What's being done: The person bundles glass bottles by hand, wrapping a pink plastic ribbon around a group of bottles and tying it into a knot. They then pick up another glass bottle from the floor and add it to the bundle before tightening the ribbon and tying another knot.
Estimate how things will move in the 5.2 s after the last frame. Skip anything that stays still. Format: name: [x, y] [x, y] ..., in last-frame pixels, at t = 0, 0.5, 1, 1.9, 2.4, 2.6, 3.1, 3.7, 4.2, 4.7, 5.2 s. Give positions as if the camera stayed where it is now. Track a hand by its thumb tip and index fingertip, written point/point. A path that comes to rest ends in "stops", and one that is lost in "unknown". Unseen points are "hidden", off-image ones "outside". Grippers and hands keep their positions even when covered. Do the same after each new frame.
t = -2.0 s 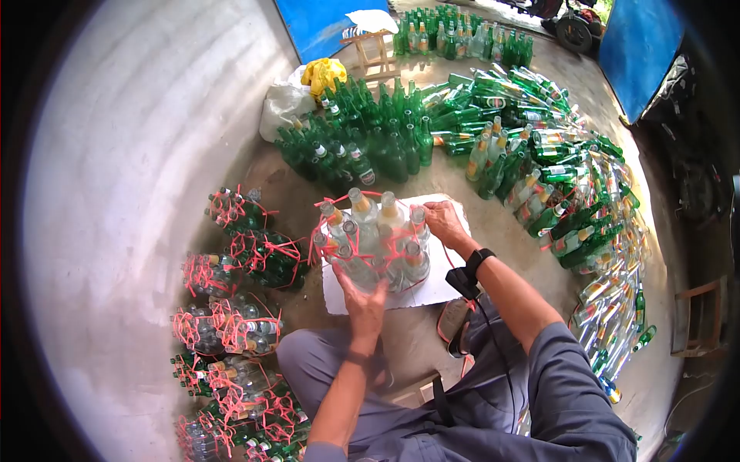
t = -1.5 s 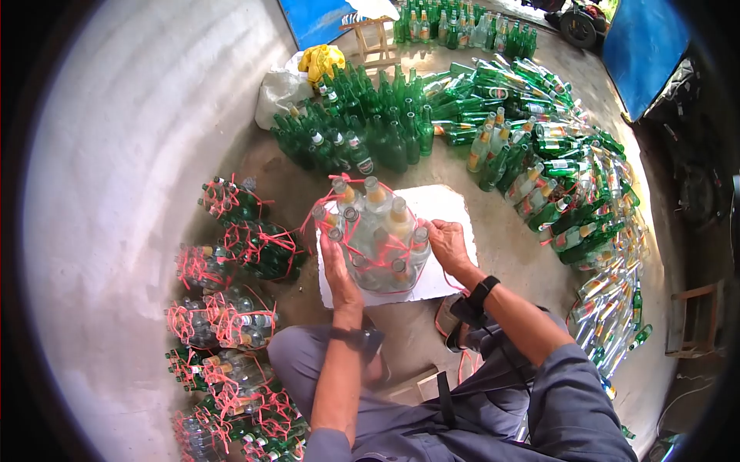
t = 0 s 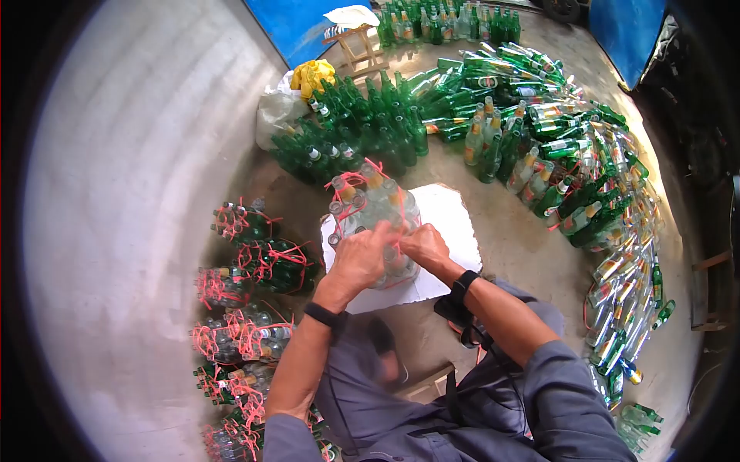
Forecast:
pink plastic ribbon: [397, 240] [396, 242] [416, 253] [381, 238] [383, 237] [388, 242] [414, 247] [419, 230] [393, 201] [403, 199] [408, 207]
left hand: [380, 245]/[386, 227] [378, 248]/[386, 227] [374, 244]/[374, 234] [351, 229]/[350, 225] [352, 227]/[355, 221] [348, 230]/[357, 223] [407, 258]/[393, 232] [406, 254]/[390, 222] [400, 256]/[380, 219] [398, 255]/[388, 223] [383, 276]/[343, 243]
right hand: [391, 239]/[411, 241] [394, 242]/[409, 251] [435, 253]/[446, 265] [405, 245]/[414, 249] [405, 244]/[416, 252] [405, 250]/[420, 259] [421, 248]/[431, 253] [433, 229]/[444, 232] [396, 210]/[398, 209] [399, 204]/[404, 206] [406, 203]/[408, 222]

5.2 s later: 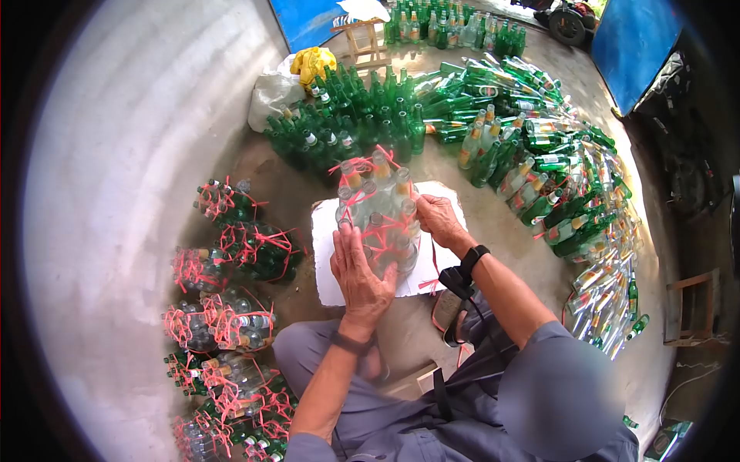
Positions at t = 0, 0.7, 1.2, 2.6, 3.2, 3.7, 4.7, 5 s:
bundle of clear glass bottles: [378, 215] [375, 217] [373, 213] [382, 199] [385, 200] stops
pink plastic ribbon: [416, 199] [412, 215] [404, 223] [405, 218] [402, 222] [407, 219] [436, 247] [467, 215]
left hand: [389, 265]/[354, 227] [361, 245]/[328, 209] [339, 227]/[325, 211] [386, 226]/[390, 204] [388, 232]/[396, 197] [396, 225]/[404, 195] [398, 219]/[416, 192] [401, 220]/[418, 193]
right hand: [414, 195]/[414, 214] [411, 211]/[406, 225] [403, 224]/[394, 230] [399, 229]/[405, 238] [392, 226]/[405, 243] [393, 225]/[402, 241] [452, 271]/[466, 272] [524, 214]/[530, 212]

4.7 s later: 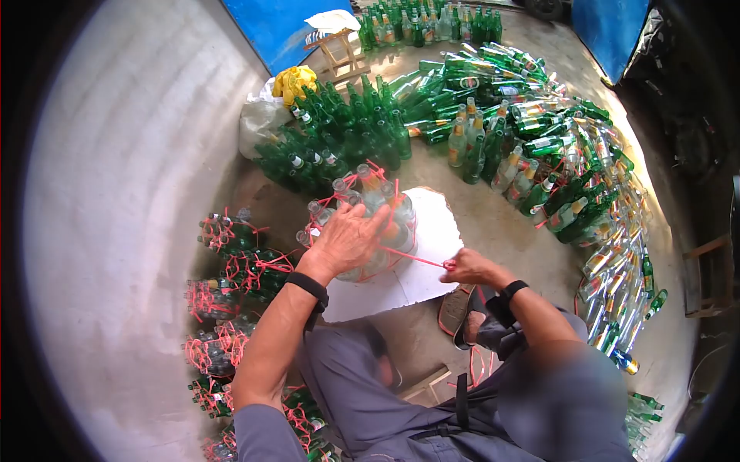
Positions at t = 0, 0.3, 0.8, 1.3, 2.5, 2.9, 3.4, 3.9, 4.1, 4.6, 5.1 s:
pink plastic ribbon: [419, 259] [445, 222] [422, 244] [385, 239] [379, 245] [379, 246] [382, 247] [389, 258] [395, 265] [400, 273] [390, 278]
left hand: [373, 237]/[386, 208] [376, 238]/[387, 209] [370, 236]/[374, 207] [334, 220]/[334, 218] [353, 187]/[354, 187] [356, 186]/[354, 187] [349, 189]/[351, 188] [344, 196]/[351, 193] [345, 205]/[350, 196] [407, 304]/[414, 291] [401, 309]/[402, 308]
right hand: [441, 279]/[458, 277] [510, 210]/[517, 207] [444, 255]/[452, 246] [433, 271]/[453, 262] [405, 298]/[431, 290] [402, 300]/[428, 292] [406, 298]/[428, 290] [409, 292]/[433, 295] [425, 302]/[434, 305] [424, 305]/[437, 311] [389, 267]/[380, 258]

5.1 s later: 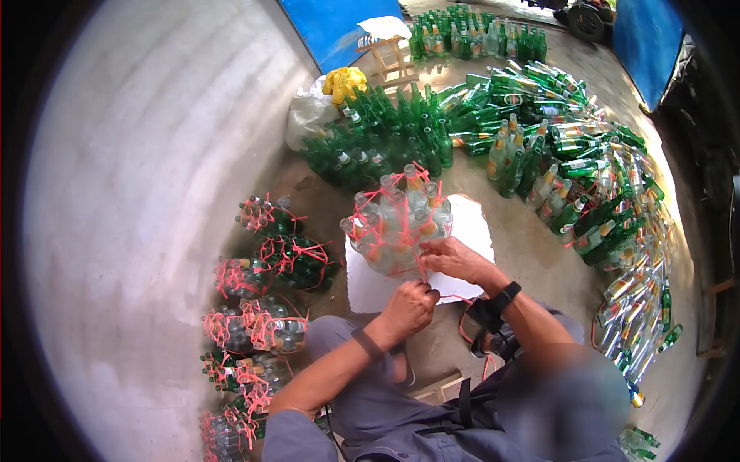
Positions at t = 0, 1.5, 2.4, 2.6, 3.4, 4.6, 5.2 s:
pink plastic ribbon: [423, 271] [429, 235] [421, 197] [425, 196] [438, 207] [435, 210] [435, 214]
left hand: [429, 302]/[430, 301] [405, 229]/[415, 206] [405, 232]/[413, 207] [408, 232]/[413, 205] [407, 233]/[414, 207] [415, 210]/[422, 193] [405, 213]/[405, 204]
right hand: [424, 260]/[416, 251] [422, 246]/[428, 256] [421, 212]/[430, 211] [424, 205]/[435, 206] [439, 214]/[437, 217] [432, 215]/[443, 226] [451, 216]/[459, 225]

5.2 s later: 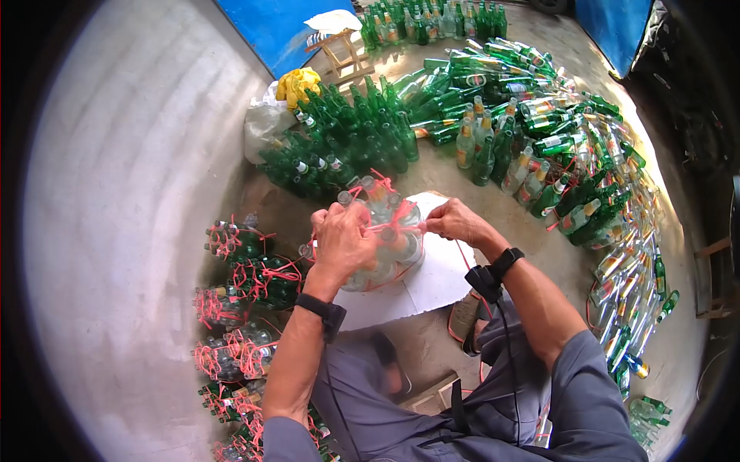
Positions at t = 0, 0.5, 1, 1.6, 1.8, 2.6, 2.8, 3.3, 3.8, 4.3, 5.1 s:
bundle of clear glass bottles: [369, 234] [368, 235] [368, 233] [367, 234] [367, 234] [358, 236] [354, 238] [352, 240] [352, 235] [351, 233] [359, 234]
pink plastic ribbon: [400, 226] [381, 220] [384, 216] [403, 221] [405, 220] [409, 223] [409, 228] [393, 207] [379, 175] [396, 187] [402, 199]
left hand: [366, 231]/[365, 222] [349, 214]/[349, 210] [350, 207]/[355, 203] [368, 224]/[359, 206] [404, 242]/[384, 216] [402, 240]/[384, 216] [399, 240]/[383, 217] [398, 240]/[381, 219] [399, 238]/[380, 220] [399, 239]/[381, 217] [367, 260]/[319, 244]
right hand: [419, 225]/[429, 234] [402, 228]/[400, 230] [402, 226]/[401, 227] [414, 225]/[424, 233] [413, 225]/[424, 234] [419, 225]/[431, 226] [421, 231]/[433, 237] [403, 204]/[410, 203] [386, 190]/[389, 186] [392, 187]/[391, 194] [399, 193]/[404, 209]

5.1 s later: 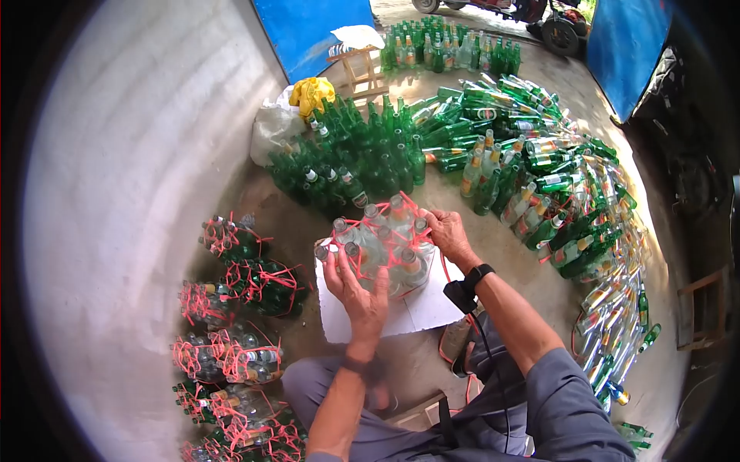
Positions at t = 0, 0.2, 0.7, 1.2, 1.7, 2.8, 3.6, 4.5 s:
bundle of clear glass bottles: [379, 246] [377, 251] [384, 256] [388, 250] [389, 249] [393, 250] [394, 250] [388, 250]
pink plastic ribbon: [422, 217] [423, 244] [415, 265] [416, 257] [414, 257] [406, 260] [415, 256] [397, 252]
left hand: [388, 271]/[341, 251] [366, 258]/[334, 236] [351, 249]/[341, 233] [400, 257]/[403, 244] [404, 256]/[408, 246] [390, 261]/[392, 248] [387, 255]/[381, 250] [371, 238]/[374, 237]
right hand: [420, 211]/[422, 227] [423, 230]/[424, 247] [421, 269]/[422, 276] [418, 262]/[417, 266] [412, 261]/[415, 263] [420, 258]/[417, 263] [435, 259]/[443, 268] [420, 261]/[422, 266]

